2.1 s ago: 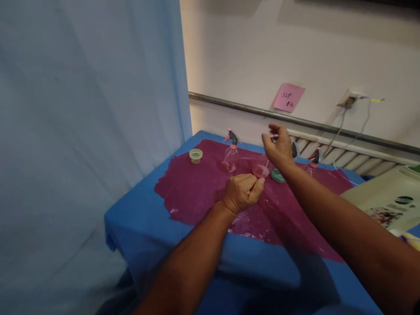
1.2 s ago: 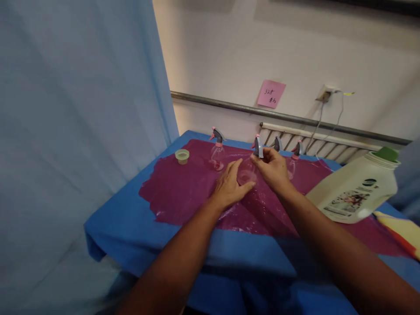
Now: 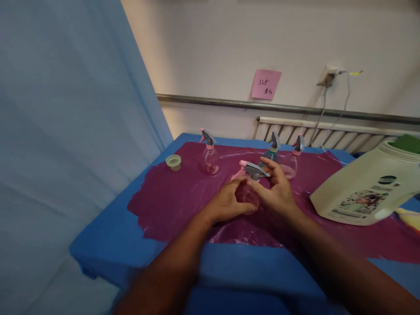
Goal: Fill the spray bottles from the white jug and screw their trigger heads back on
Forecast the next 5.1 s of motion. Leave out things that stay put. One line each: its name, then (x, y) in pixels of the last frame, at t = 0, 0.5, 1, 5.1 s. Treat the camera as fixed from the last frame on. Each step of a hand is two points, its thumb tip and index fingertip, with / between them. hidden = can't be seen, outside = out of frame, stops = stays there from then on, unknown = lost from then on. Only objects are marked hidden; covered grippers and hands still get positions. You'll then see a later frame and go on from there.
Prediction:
pink and grey trigger head: (253, 171) (256, 166) (257, 167) (183, 200)
right hand: (249, 181)/(260, 158) (251, 182)/(261, 159) (254, 183)/(263, 159) (387, 191)/outside

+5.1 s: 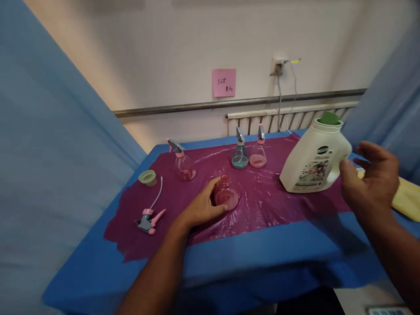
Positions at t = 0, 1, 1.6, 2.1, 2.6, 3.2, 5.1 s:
clear pink spray bottle: (226, 195) (225, 194) (217, 191) (211, 177) (213, 174) (213, 174) (218, 168)
white jug with green spout: (316, 159) (316, 158) (286, 166) (281, 168) (277, 170) (277, 170) hidden
left hand: (229, 209)/(223, 178) (233, 205)/(222, 180) (222, 200)/(210, 171) (214, 190)/(205, 163) (209, 187)/(212, 162) (209, 189)/(215, 162) (204, 180)/(220, 155)
right hand: (333, 162)/(358, 151) (336, 144)/(337, 149) (296, 148)/(298, 149) (292, 149)/(293, 149) (286, 150)/(287, 149) (285, 150)/(287, 149) unknown

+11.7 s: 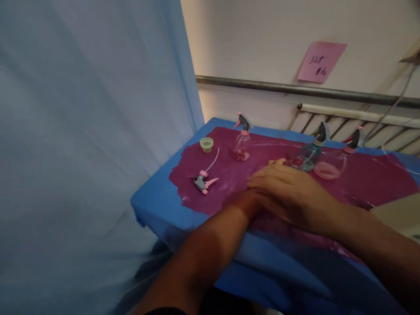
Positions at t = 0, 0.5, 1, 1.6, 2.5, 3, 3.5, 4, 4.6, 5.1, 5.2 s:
clear pink spray bottle: hidden (292, 173) (288, 169) (292, 174) (301, 178) (301, 180) (300, 178) (300, 180) stops
pink and grey trigger head: (203, 183) (202, 187) (350, 95) (334, 143) (336, 155) (334, 160) (321, 151) (322, 157) (323, 159) (328, 162) (330, 160)
right hand: (257, 196)/(244, 191) (202, 186)/(201, 182) (316, 115)/(334, 80) (316, 149)/(335, 131) (316, 163)/(320, 157) (307, 167)/(317, 157) (317, 164)/(319, 150) (309, 165)/(320, 149) (319, 162)/(321, 145) (304, 166)/(321, 146) (307, 167)/(323, 144)

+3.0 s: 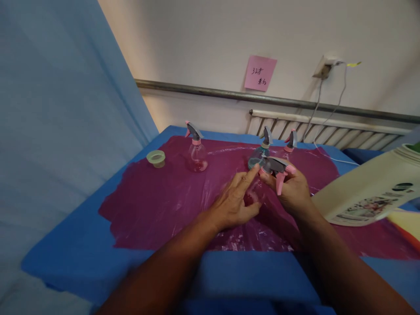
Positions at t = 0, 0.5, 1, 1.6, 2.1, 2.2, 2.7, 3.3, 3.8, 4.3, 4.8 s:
pink and grey trigger head: (276, 168) (265, 161) (267, 167) (268, 168) (273, 170) (274, 168) (265, 167) (263, 165) (266, 163) (265, 169) (263, 167)
left hand: (258, 205)/(260, 166) (258, 202)/(254, 162) (259, 206)/(258, 165) (258, 207)/(259, 165) (258, 208)/(262, 168) (258, 207)/(262, 168) (257, 206)/(260, 167) (256, 206)/(260, 167) (256, 205)/(256, 163) (256, 203)/(249, 162) (252, 201)/(251, 163)
right hand: (256, 179)/(265, 166) (263, 174)/(265, 159) (257, 175)/(266, 157) (264, 172)/(266, 154) (254, 177)/(267, 154) (256, 178)/(268, 153) (262, 177)/(267, 154) (265, 176)/(268, 153) (265, 176)/(268, 153) (258, 179)/(266, 158) (258, 179)/(261, 163)

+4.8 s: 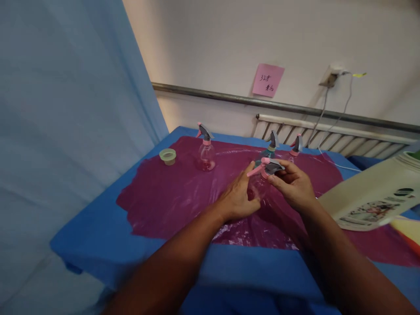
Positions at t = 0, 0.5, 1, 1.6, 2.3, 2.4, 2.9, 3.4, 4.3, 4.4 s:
clear pink spray bottle: (259, 186) (244, 160) (229, 159) stops
pink and grey trigger head: (270, 167) (250, 133) (235, 135) stops
clear teal spray bottle: (267, 155) (267, 155) (267, 155) (267, 155) (257, 181) (258, 183) stops
green and grey trigger head: (274, 140) (274, 140) (274, 140) (273, 140) (273, 154) (270, 158) (270, 163) stops
left hand: (257, 200)/(258, 164) (246, 184)/(249, 185) (251, 188)/(253, 188) (249, 188)/(252, 189) (263, 194)/(252, 165) (265, 199)/(255, 170) (265, 200)/(256, 175) (265, 200)/(258, 176) stops
right hand: (265, 178)/(268, 163) (245, 141)/(252, 138) (229, 145)/(236, 141) (271, 142)/(282, 130) (263, 164)/(270, 157) (260, 170)/(267, 162) (260, 175)/(270, 160) (261, 178)/(272, 159) (263, 179)/(273, 156) (262, 179)/(273, 155)

